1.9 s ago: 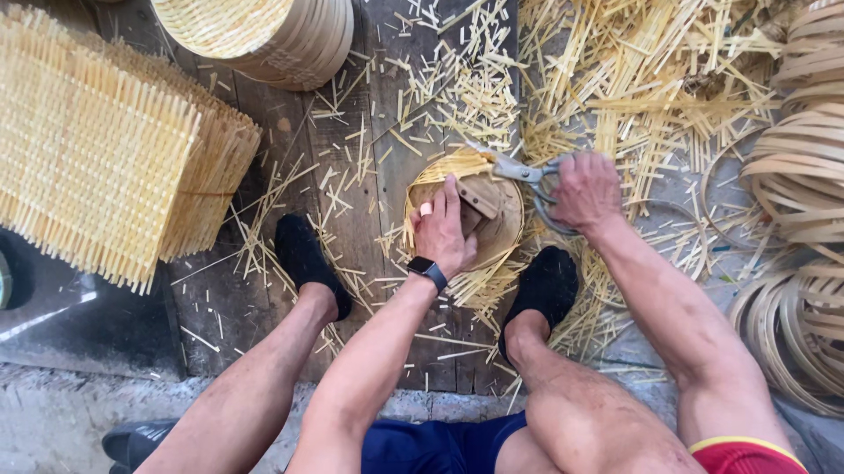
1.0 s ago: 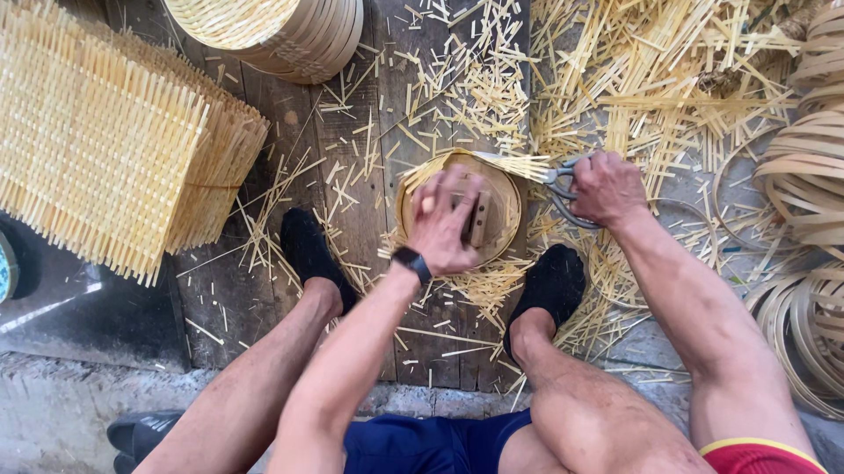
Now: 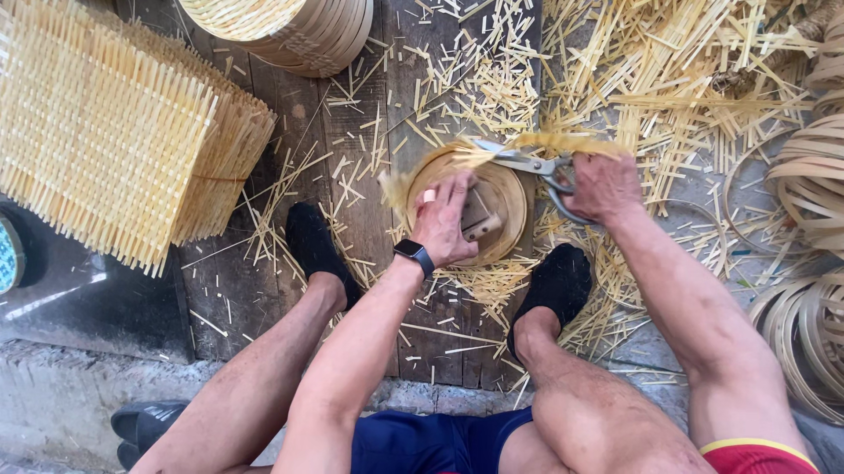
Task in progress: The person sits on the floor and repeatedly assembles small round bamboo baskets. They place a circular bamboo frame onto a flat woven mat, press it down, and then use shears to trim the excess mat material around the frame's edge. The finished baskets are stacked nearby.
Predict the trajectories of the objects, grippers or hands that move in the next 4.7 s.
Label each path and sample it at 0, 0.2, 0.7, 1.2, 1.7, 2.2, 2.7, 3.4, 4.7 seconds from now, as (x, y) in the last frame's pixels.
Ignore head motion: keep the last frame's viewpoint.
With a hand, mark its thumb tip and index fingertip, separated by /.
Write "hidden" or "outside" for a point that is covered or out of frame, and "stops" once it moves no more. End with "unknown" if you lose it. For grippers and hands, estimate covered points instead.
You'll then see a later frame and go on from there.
large metal shears: (546, 169) (544, 173) (549, 172) (554, 171) (556, 171) (543, 168) (612, 131) (635, 119) (635, 119)
round wooden mold with handle: (472, 211) (475, 214) (472, 212) (475, 210) (480, 218) (477, 217) (473, 219) (477, 226) (473, 229)
round woven bamboo basket: (466, 208) (470, 211) (465, 211) (470, 210) (473, 215) (473, 217) (471, 219) (477, 221) (474, 227)
left hand: (473, 248)/(471, 172) (467, 254)/(484, 179) (477, 253)/(467, 169) (471, 240)/(472, 168) (460, 244)/(498, 189) (502, 254)/(489, 201) (484, 242)/(480, 196) (489, 169)/(484, 160) (430, 175)/(426, 176)
right hand: (565, 182)/(589, 166) (573, 173)/(587, 169) (575, 177)/(587, 168) (579, 178)/(594, 168) (576, 183)/(593, 166) (566, 187)/(589, 165) (603, 165)/(636, 158) (529, 214)/(534, 211) (577, 186)/(575, 183)

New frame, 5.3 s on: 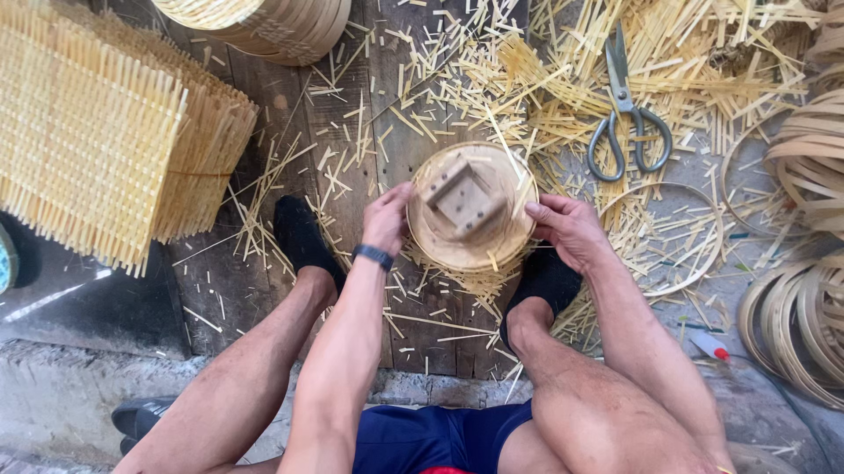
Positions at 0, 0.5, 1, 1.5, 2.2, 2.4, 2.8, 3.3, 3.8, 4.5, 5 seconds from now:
round wooden mold with handle: (467, 203) (465, 186) (480, 172) (493, 173) (598, 180) (589, 181) (576, 184) (574, 186) (476, 168) (500, 183) hidden
round woven bamboo basket: (471, 207) (468, 189) (470, 163) (482, 165) (429, 171) (434, 171) outside outside outside stops
square woven bamboo mat: (74, 138) (74, 138) (74, 138) (74, 138) (74, 138) (74, 138) (74, 138) (74, 138) (74, 138) (21, 114) (478, 178)
left hand: (413, 192)/(412, 190) (438, 230)/(442, 230) (442, 171)/(438, 151) (446, 143)/(457, 148) (413, 169)/(395, 151) (481, 225)/(480, 195) (339, 98)/(363, 76) (234, 1)/outside (242, 132)/(145, 87) (62, 161)/(17, 134) (475, 253)/(471, 225)
right hand: (532, 209)/(523, 202) (505, 221)/(507, 225) (467, 220)/(508, 137) (479, 215)/(523, 142) (606, 215)/(646, 157) (597, 216)/(645, 157) (586, 216)/(630, 158) (583, 218)/(627, 161) (517, 171)/(501, 141) (547, 195)/(545, 186) (545, 185)/(552, 175)

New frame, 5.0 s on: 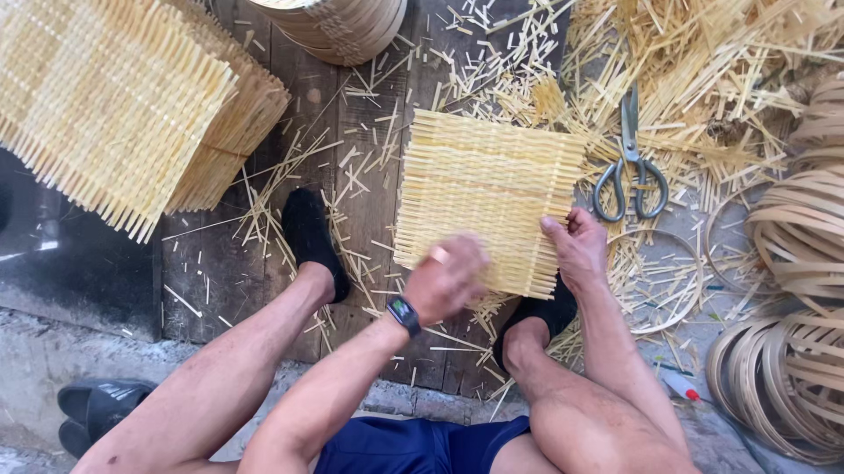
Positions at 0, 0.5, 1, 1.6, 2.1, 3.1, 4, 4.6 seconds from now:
thin bamboo hoop: (646, 280) (646, 280) (646, 280) (570, 143) (529, 166) (512, 327) (481, 236) (451, 160)
left hand: (474, 273)/(476, 245) (424, 206)/(414, 188) (358, 160)/(337, 149) (443, 171)/(468, 147) (387, 176)/(407, 216) (441, 167)/(446, 250) (391, 146)/(385, 183) (335, 133)/(346, 168)
right hand: (543, 220)/(549, 212) (573, 225)/(582, 221) (628, 314)/(630, 313) (718, 272)/(755, 229) (681, 104)/(657, 169) (474, 264)/(450, 250) (577, 191)/(559, 235) (578, 200)/(551, 243)

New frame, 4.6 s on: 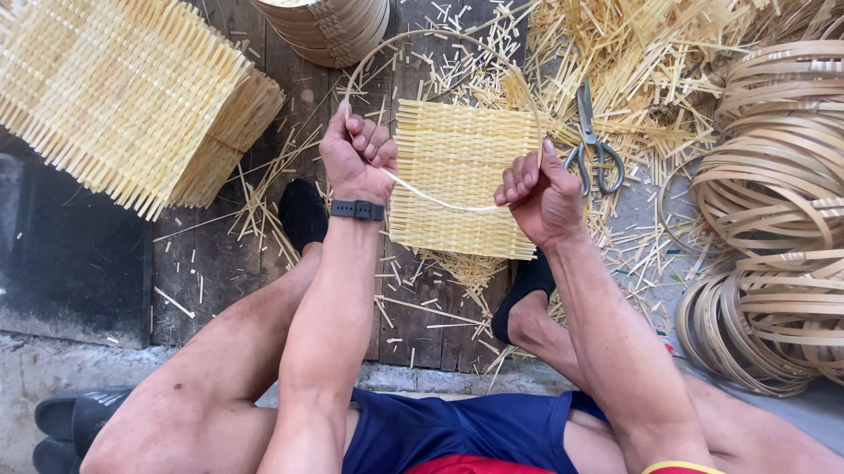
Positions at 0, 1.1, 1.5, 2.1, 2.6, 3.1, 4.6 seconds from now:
square woven bamboo mat: (464, 178) (464, 178) (464, 178) (464, 178) (485, 170) (478, 169) (477, 189)
thin bamboo hoop: (444, 121) (467, 185) (468, 184) (465, 191) (478, 180) (478, 180) (476, 191)
left hand: (340, 103)/(352, 132) (409, 177)/(401, 171) (411, 177)/(403, 171) (410, 179)/(404, 171) (476, 132)/(476, 126) (475, 129)/(473, 122) (449, 130)/(438, 120)
right hand: (554, 138)/(536, 178) (523, 183)/(527, 178) (523, 183)/(528, 177) (521, 189)/(530, 181) (442, 235)/(445, 182) (448, 217)/(443, 183) (454, 128)/(460, 143)

